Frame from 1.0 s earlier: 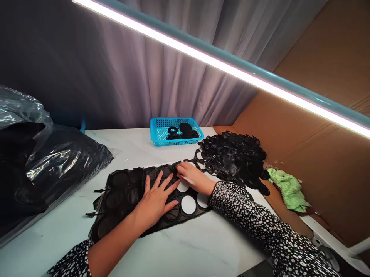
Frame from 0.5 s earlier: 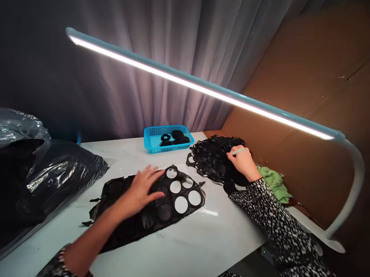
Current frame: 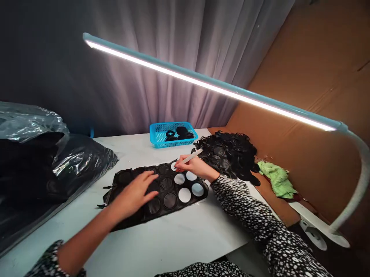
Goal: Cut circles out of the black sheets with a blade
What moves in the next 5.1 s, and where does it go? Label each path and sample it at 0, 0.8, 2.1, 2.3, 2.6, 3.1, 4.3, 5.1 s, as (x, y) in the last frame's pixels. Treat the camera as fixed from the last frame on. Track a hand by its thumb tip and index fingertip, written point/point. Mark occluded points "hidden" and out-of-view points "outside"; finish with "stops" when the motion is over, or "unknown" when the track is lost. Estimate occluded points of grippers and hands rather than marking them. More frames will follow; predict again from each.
silver craft knife: (193, 155) (172, 162) (177, 178) (178, 166) (179, 151) (159, 167) (161, 183) (144, 171)
black cut-out circle: (166, 183) (166, 183) (166, 183) (162, 188) (172, 151) hidden hidden hidden
left hand: (154, 191)/(156, 178) (162, 197)/(162, 180) (162, 215)/(166, 196) (161, 214)/(166, 195) (160, 211)/(164, 193) (152, 205)/(152, 188) (146, 220)/(150, 202) (138, 212)/(137, 194)
right hand: (179, 165)/(181, 167) (162, 174)/(164, 173) (164, 187)/(166, 188) (163, 193)/(165, 195) (172, 154)/(172, 157) (149, 178)/(150, 177) (148, 195)/(154, 194) (133, 183)/(135, 184)

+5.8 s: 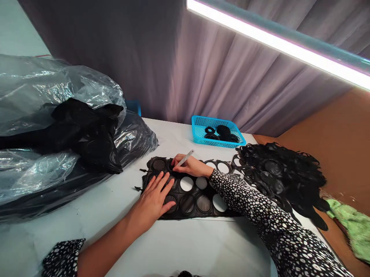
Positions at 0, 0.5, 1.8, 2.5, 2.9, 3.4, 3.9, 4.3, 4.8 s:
silver craft knife: (184, 159) (191, 139) (167, 159) (286, 153) (266, 173) (186, 172) (184, 174) (190, 148) (165, 174)
black cut-out circle: (172, 164) (183, 139) hidden hidden hidden hidden hidden hidden hidden
black cut-out circle: (158, 165) (158, 165) (158, 165) (245, 150) hidden hidden hidden hidden hidden
left hand: (175, 201)/(175, 181) (174, 201)/(175, 182) (164, 196)/(161, 181) (161, 195)/(160, 179) (178, 206)/(178, 188) (171, 215)/(171, 195) (171, 216)/(171, 195) (171, 216)/(171, 195) (163, 226)/(156, 201)
right hand: (173, 169)/(175, 169) (184, 138)/(184, 142) (155, 170)/(159, 171) (254, 145)/(255, 152) (240, 169)/(239, 173) (172, 186)/(174, 184) (170, 190)/(173, 188) (182, 150)/(183, 153) (153, 188)/(156, 188)

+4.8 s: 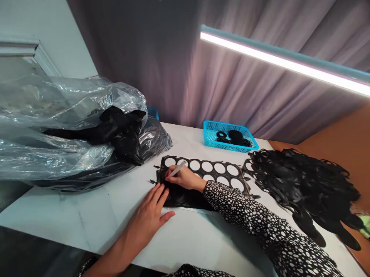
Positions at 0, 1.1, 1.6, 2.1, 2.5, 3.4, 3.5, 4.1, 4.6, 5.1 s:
silver craft knife: (177, 168) (190, 166) (177, 187) (174, 201) (198, 184) (191, 211) (195, 207) (213, 190) (212, 191) (232, 175)
left hand: (175, 212)/(169, 191) (163, 212)/(165, 197) (160, 220)/(163, 208) (158, 220)/(164, 209) (171, 217)/(175, 203) (175, 221)/(178, 209) (174, 221)/(178, 207) (190, 219)/(194, 205) stops
right hand: (167, 179)/(170, 179) (177, 170)/(179, 172) (162, 199)/(165, 198) (167, 192)/(168, 195) (185, 189)/(184, 190) (179, 202)/(181, 206) (190, 179)/(190, 184) (198, 198)/(203, 201) (197, 199)/(202, 201) (217, 173)/(216, 176)

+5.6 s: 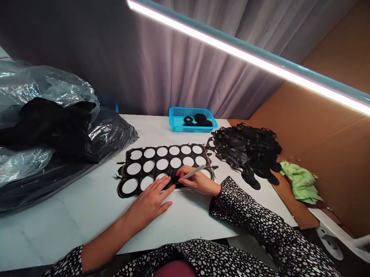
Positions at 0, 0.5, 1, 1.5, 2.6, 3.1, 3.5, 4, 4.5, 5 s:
silver craft knife: (194, 172) (190, 177) (263, 151) (226, 172) (223, 175) (243, 153) (217, 158) (212, 172) (230, 136) (214, 146)
left hand: (171, 199)/(177, 186) (168, 201)/(176, 187) (168, 197)/(174, 185) (195, 191)/(204, 180) (192, 192)/(204, 181) (194, 194)/(203, 183) (202, 188)/(204, 173) (197, 189)/(203, 175) (202, 179)/(204, 163) (201, 175)/(202, 162)
right hand: (179, 180)/(181, 182) (176, 185)/(180, 187) (246, 148)/(248, 154) (208, 173)/(213, 177) (207, 176)/(213, 179) (231, 151)/(230, 154) (203, 162)/(205, 164) (202, 162)/(202, 164) (213, 138)/(217, 141) (201, 150)/(206, 153)

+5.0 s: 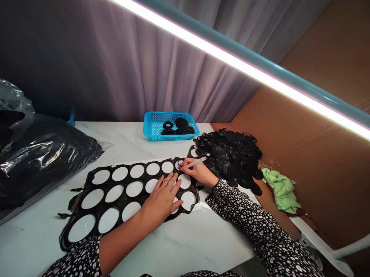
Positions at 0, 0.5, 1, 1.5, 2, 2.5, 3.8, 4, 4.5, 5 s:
silver craft knife: (195, 162) (189, 181) (190, 157) (182, 166) (205, 144) (200, 166) (186, 187) (185, 187) (215, 157) (195, 216)
left hand: (182, 198)/(183, 182) (182, 199)/(182, 182) (171, 195)/(168, 179) (170, 197)/(169, 182) (167, 199)/(169, 183) (163, 210)/(167, 192) (162, 212)/(168, 195) (162, 213)/(168, 196) (161, 214)/(167, 196) (162, 239)/(171, 221)
right hand: (181, 169)/(187, 171) (181, 171)/(182, 174) (176, 165)/(180, 167) (168, 173)/(173, 175) (196, 142)/(196, 145) (182, 170)/(186, 170) (169, 193)/(173, 195) (169, 193)/(173, 196) (201, 154)/(203, 158) (173, 221)/(182, 225)

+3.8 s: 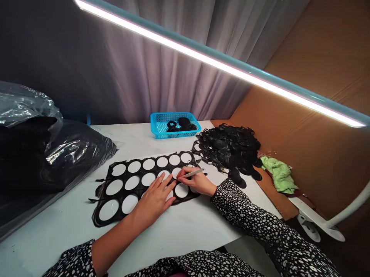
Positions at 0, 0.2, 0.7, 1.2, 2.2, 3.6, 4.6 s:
silver craft knife: (193, 173) (192, 174) (217, 147) (202, 194) (209, 165) (207, 155) (183, 175)
left hand: (173, 196)/(177, 182) (173, 197)/(177, 182) (173, 197)/(176, 182) (176, 216)/(181, 202) (164, 221)/(168, 205) (162, 220)/(166, 201) (165, 209)/(165, 193)
right hand: (178, 179)/(182, 181) (178, 179)/(181, 182) (204, 145)/(206, 149) (184, 199)/(191, 202) (188, 170)/(195, 173) (188, 158)/(194, 161) (174, 171)/(176, 175)

